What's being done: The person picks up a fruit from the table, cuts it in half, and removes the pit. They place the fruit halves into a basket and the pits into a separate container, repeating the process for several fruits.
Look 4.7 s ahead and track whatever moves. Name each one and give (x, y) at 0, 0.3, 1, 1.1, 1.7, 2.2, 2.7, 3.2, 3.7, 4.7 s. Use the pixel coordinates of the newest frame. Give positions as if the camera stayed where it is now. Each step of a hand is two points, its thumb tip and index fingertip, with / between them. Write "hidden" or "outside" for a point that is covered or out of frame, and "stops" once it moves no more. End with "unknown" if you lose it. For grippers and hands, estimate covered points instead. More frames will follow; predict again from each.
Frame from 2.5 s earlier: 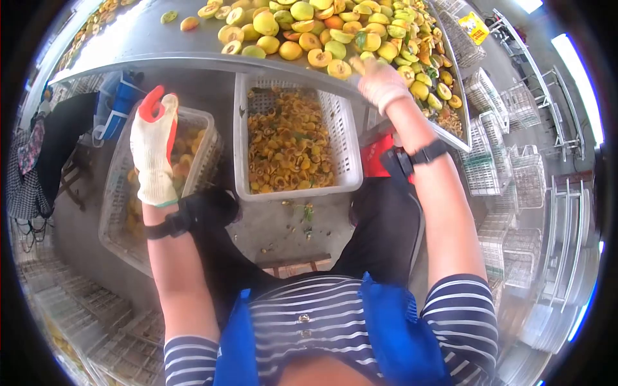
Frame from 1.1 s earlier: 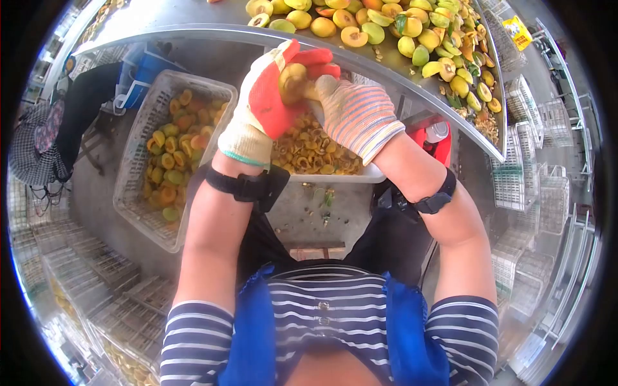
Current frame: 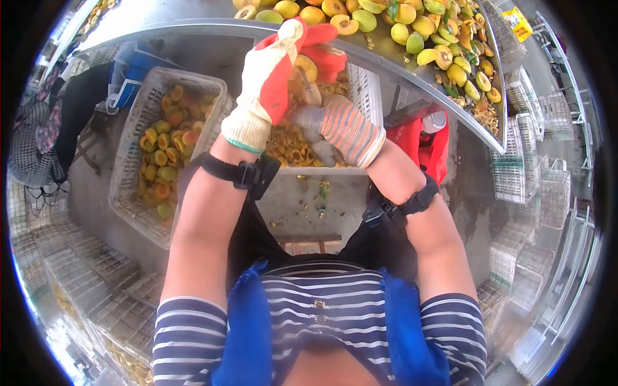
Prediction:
wooden-handled pitting knife: (310, 92) (314, 93) (309, 103) (309, 104) (329, 101) (346, 10) (285, 41) (306, 85) (307, 95) (311, 109)
yellow peach half: (303, 70) (308, 72) (309, 86) (310, 85) (281, 79) hidden hidden hidden hidden hidden
orange-yellow peach half: (345, 24) (345, 24) (345, 24) (345, 24) (345, 24) (339, 23) (262, 39) (289, 70) (303, 82) (311, 88)
left hand: (299, 26)/(323, 32) (312, 31)/(329, 38) (334, 52)/(347, 68) (330, 47)/(349, 65) (283, 32)/(304, 44) (245, 40)/(244, 30) (235, 20)/(261, 7) (281, 24)/(326, 41) (319, 42)/(335, 75) (324, 43)/(343, 68)
right hand: (291, 117)/(287, 103) (292, 113)/(290, 101) (294, 128)/(287, 120) (299, 128)/(291, 127) (323, 133)/(321, 126) (332, 24)/(343, 11) (256, 63)/(272, 50) (304, 107)/(314, 83) (304, 118)/(299, 101) (293, 142)/(294, 143)

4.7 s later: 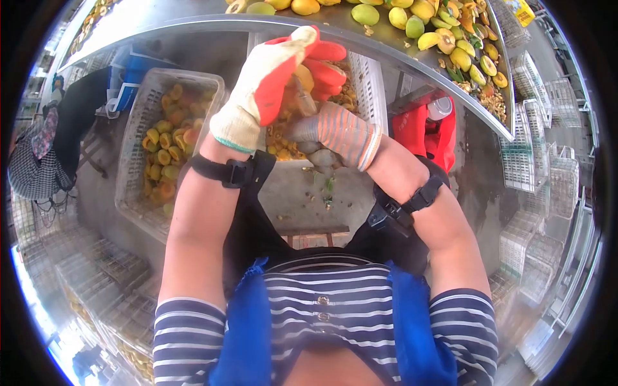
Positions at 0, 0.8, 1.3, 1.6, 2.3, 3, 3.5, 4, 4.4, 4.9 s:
wooden-handled pitting knife: (304, 100) (299, 114) (322, 75) (251, 70) (373, 8) (359, 2) (323, 70) (322, 83) (329, 79) (314, 86)
orange-yellow peach half: (302, 79) (288, 101) (244, 85) (205, 79) hidden hidden hidden hidden hidden hidden
green peach half: (365, 14) (365, 14) (365, 14) (365, 14) (365, 14) (330, 28) (307, 59) (318, 71) (322, 63) (308, 69)
left hand: (312, 31)/(335, 55) (311, 38)/(348, 66) (233, 28)/(275, 28) (221, 40)/(271, 31) (147, 57)/(155, 49) (278, 25)/(290, 5) (293, 31)/(315, 15) (318, 33)/(325, 43) (310, 17)/(339, 19) (296, 23)/(328, 24)
right hand: (287, 136)/(289, 137) (286, 148)/(295, 146) (308, 102)/(310, 98) (255, 86)/(255, 77) (364, 26)/(367, 3) (340, 29)/(341, 9) (320, 91)/(334, 67) (325, 96)/(319, 83) (320, 99)/(316, 84) (302, 103)/(304, 83)

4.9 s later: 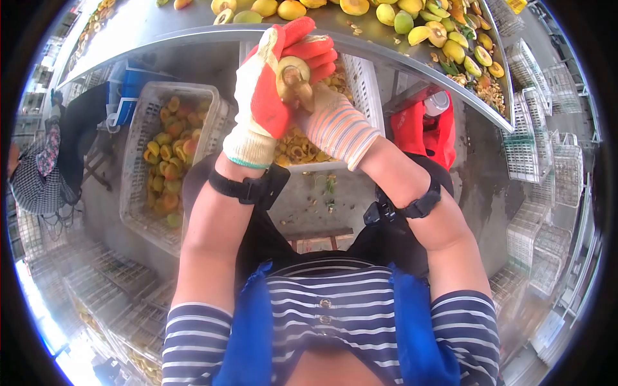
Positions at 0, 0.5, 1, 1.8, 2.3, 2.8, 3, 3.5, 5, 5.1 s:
wooden-handled pitting knife: (301, 91) (298, 89) (303, 85) (293, 89) (289, 103) (288, 120) (288, 104) (274, 90) (308, 63) (300, 80)
green peach half: (292, 75) (289, 83) (285, 69) (282, 70) (285, 80) (290, 102) (287, 76) (273, 84) hidden hidden
orange peach half: (292, 10) (292, 10) (292, 10) (292, 10) (292, 10) (292, 10) (292, 10) (292, 10) (299, 60) (301, 62)
left hand: (273, 31)/(308, 28) (280, 38)/(311, 43) (260, 25)/(289, 16) (271, 27)/(297, 22) (281, 25)/(324, 46) (286, 75)/(315, 72) (263, 32)/(306, 36) (247, 45)/(286, 44) (248, 50)/(271, 30) (260, 47)/(282, 31)
right hand: (290, 109)/(292, 89) (305, 107)/(304, 93) (291, 103)/(291, 92) (273, 116)/(271, 121) (276, 139)/(278, 140) (276, 148)/(273, 144) (279, 138)/(279, 134) (276, 106)/(269, 86) (289, 83)/(305, 50) (289, 95)/(305, 58)

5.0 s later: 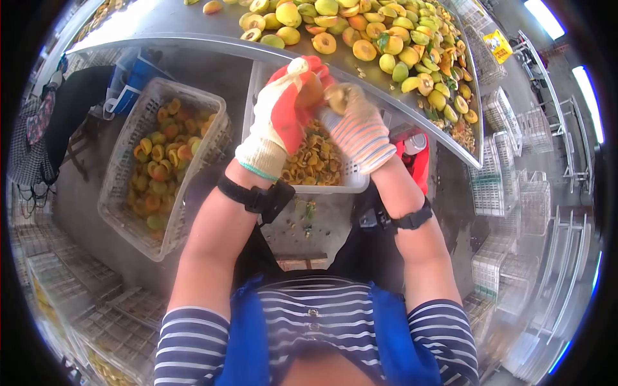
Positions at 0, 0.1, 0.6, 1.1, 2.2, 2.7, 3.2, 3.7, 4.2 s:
wooden-handled pitting knife: (334, 96) (324, 108) (351, 84) (325, 105) (307, 123) (343, 131) (312, 29) (329, 81) (315, 115)
orange peach half: (309, 91) (311, 93) (318, 90) (294, 96) (304, 105) hidden hidden hidden hidden
orange peach half: (324, 42) (324, 42) (324, 42) (324, 42) (324, 42) (324, 42) (311, 35) (274, 90) (312, 97)
left hand: (302, 74)/(317, 63) (310, 74)/(324, 66) (325, 70)/(335, 58) (300, 60)/(322, 62) (332, 70)/(347, 85) (246, 79)/(237, 78) (228, 46)/(249, 44) (256, 54)/(284, 47) (298, 53)/(318, 54)
right hand: (316, 108)/(333, 84) (314, 118)/(330, 91) (328, 94)/(328, 82) (321, 119)/(331, 97) (298, 155)/(293, 151) (347, 139)/(340, 126) (303, 44)/(307, 26) (296, 105)/(317, 81) (309, 129)/(322, 119)

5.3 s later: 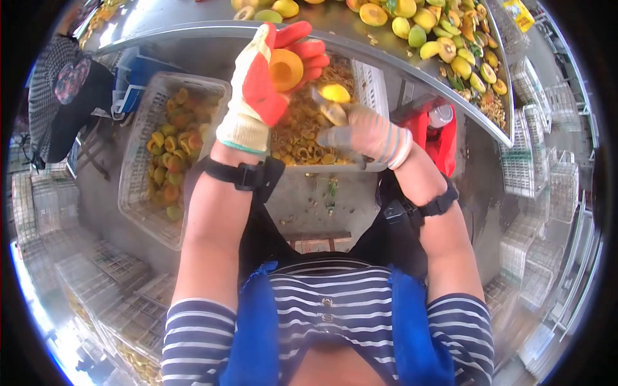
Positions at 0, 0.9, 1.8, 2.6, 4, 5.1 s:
wooden-handled pitting knife: (330, 109) (386, 8) (360, 126) (317, 133) hidden (372, 99)
bright yellow peach half: hidden hidden (278, 128) (278, 128) hidden (330, 146)
left hand: (268, 27)/(306, 32) (230, 30)/(253, 24) (153, 76)/(185, 52) (113, 105)/(140, 76) (259, 143)/(256, 143) (252, 172)/(252, 172)
right hand: (329, 144)/(327, 136) (372, 18)/(381, 19) (367, 137)/(354, 125) (316, 148)/(312, 133) (280, 123)/(281, 114) (347, 131)/(365, 106)

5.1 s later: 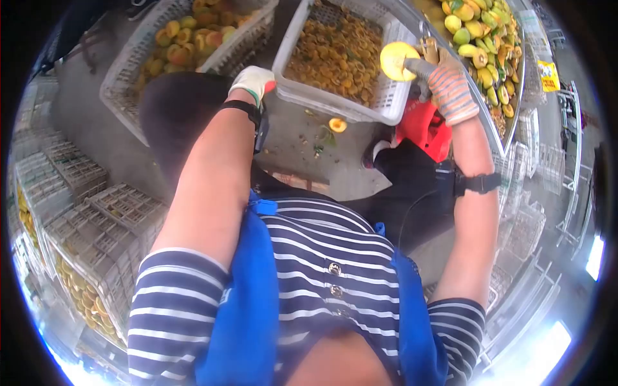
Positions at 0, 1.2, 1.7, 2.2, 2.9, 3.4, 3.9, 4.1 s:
wooden-handled pitting knife: (430, 51) (414, 48) (514, 49) hidden (421, 21) (417, 23) (432, 20) (407, 16)
bright yellow peach half: (398, 61) (395, 41) (515, 66) hidden (486, 37) (451, 11) outside outside
left hand: (267, 82)/(264, 83) (337, 147)/(345, 142) (298, 64)/(341, 30) unknown
right hand: (403, 62)/(417, 56) (399, 56)/(402, 49) (479, 56)/(483, 43) unknown

